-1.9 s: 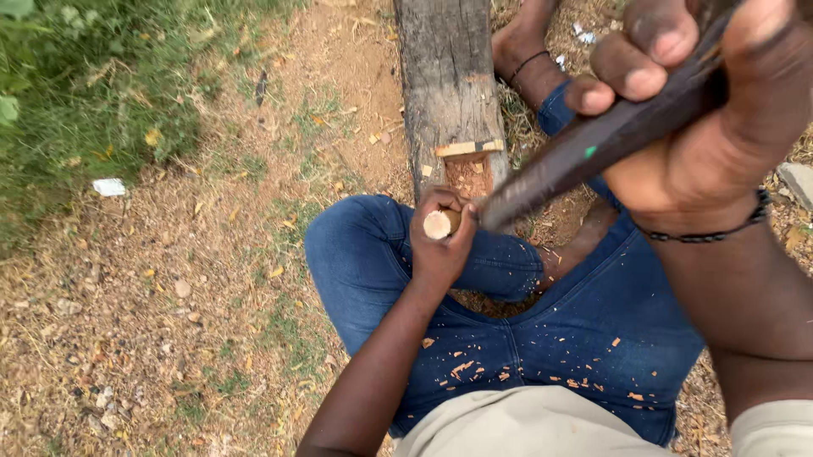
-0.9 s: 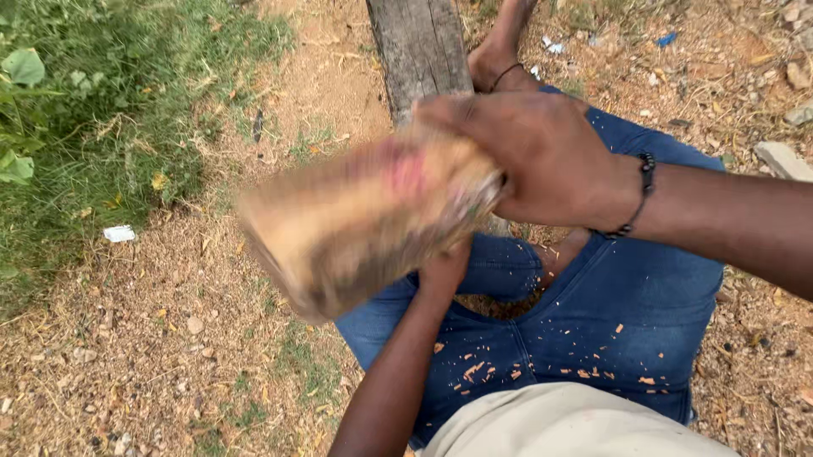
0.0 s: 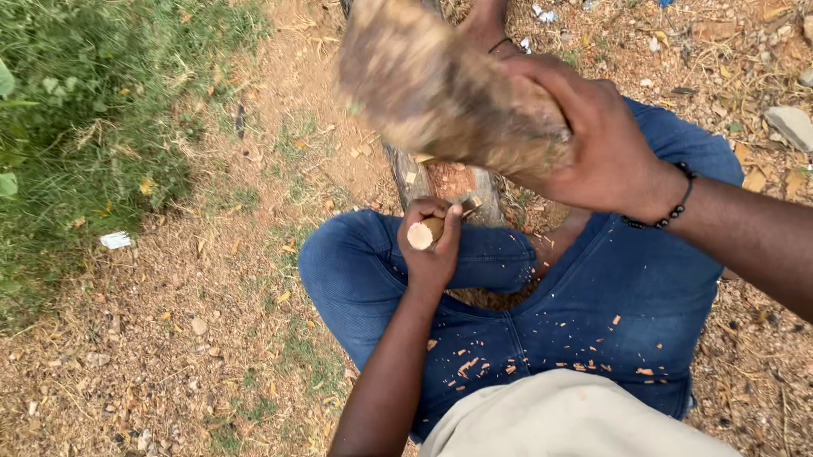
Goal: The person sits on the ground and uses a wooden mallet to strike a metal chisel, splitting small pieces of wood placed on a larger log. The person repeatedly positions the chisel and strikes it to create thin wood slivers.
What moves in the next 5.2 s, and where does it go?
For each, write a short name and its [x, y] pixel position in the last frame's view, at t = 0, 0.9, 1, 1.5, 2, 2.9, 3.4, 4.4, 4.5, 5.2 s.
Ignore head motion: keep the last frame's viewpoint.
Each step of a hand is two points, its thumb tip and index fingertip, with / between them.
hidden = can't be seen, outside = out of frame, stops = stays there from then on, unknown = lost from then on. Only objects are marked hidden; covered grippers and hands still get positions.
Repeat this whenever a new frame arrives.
wooden mallet: [489, 114] [438, 151] [449, 96] [472, 147] [495, 209] [486, 190] [483, 154] [559, 181] stops
chisel with wooden handle and blue collar: [436, 228] [431, 248] [439, 235] hidden hidden hidden [435, 216] [510, 154] [504, 151] [506, 136]
small pale wood piece: [427, 157] [427, 157] [427, 157] [427, 157] [427, 157] [427, 157] [427, 157] [427, 157] [427, 157] [479, 122]
small pale wood piece: [471, 203] hidden hidden hidden hidden hidden hidden hidden [470, 223] [515, 155]
left hand: [455, 208]/[442, 217] [458, 221]/[452, 219] [465, 216]/[457, 225] [488, 193]/[480, 200] [493, 195]/[485, 199] [478, 196]/[471, 197] [465, 197]/[453, 197] [516, 166]/[514, 132] [511, 165]/[508, 134] [467, 143]/[463, 119]
right hand: [495, 174]/[498, 66] [493, 169]/[464, 66] [522, 156]/[490, 50] [516, 218]/[491, 100] [526, 190]/[482, 134] [532, 180]/[485, 119] [509, 196]/[504, 133] [498, 220]/[486, 215] [491, 217]/[483, 213] [521, 153]/[524, 138]

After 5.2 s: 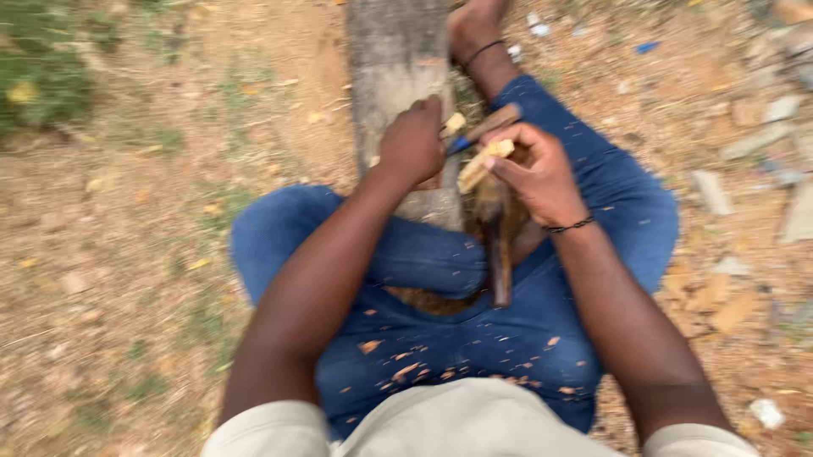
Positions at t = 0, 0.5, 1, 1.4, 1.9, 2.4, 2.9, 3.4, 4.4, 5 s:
small pale wood piece: [452, 124] [498, 115] [488, 136] [483, 137] [476, 144] [466, 180] [459, 164] [423, 102] [469, 149] [464, 149]
small pale wood piece: [484, 165] [523, 112] [507, 133] [500, 141] [489, 144] [486, 150] [486, 129] [427, 45] [502, 117] [496, 114]
left hand: [435, 141]/[435, 116] [502, 136]/[505, 87] [489, 148]/[498, 112] [481, 149]/[486, 119] [473, 150]/[478, 130] [474, 150]/[472, 140] [457, 129]/[440, 104] [396, 71]/[381, 55] [467, 116]/[467, 101] [459, 108]/[458, 102]
right hand: [489, 163]/[493, 148] [521, 124]/[524, 93] [506, 141]/[510, 128] [507, 148]/[503, 128] [498, 153]/[500, 146] [498, 156]/[495, 147] [521, 122]/[518, 108] [505, 143]/[493, 134] [529, 124]/[526, 114] [534, 121]/[525, 107]

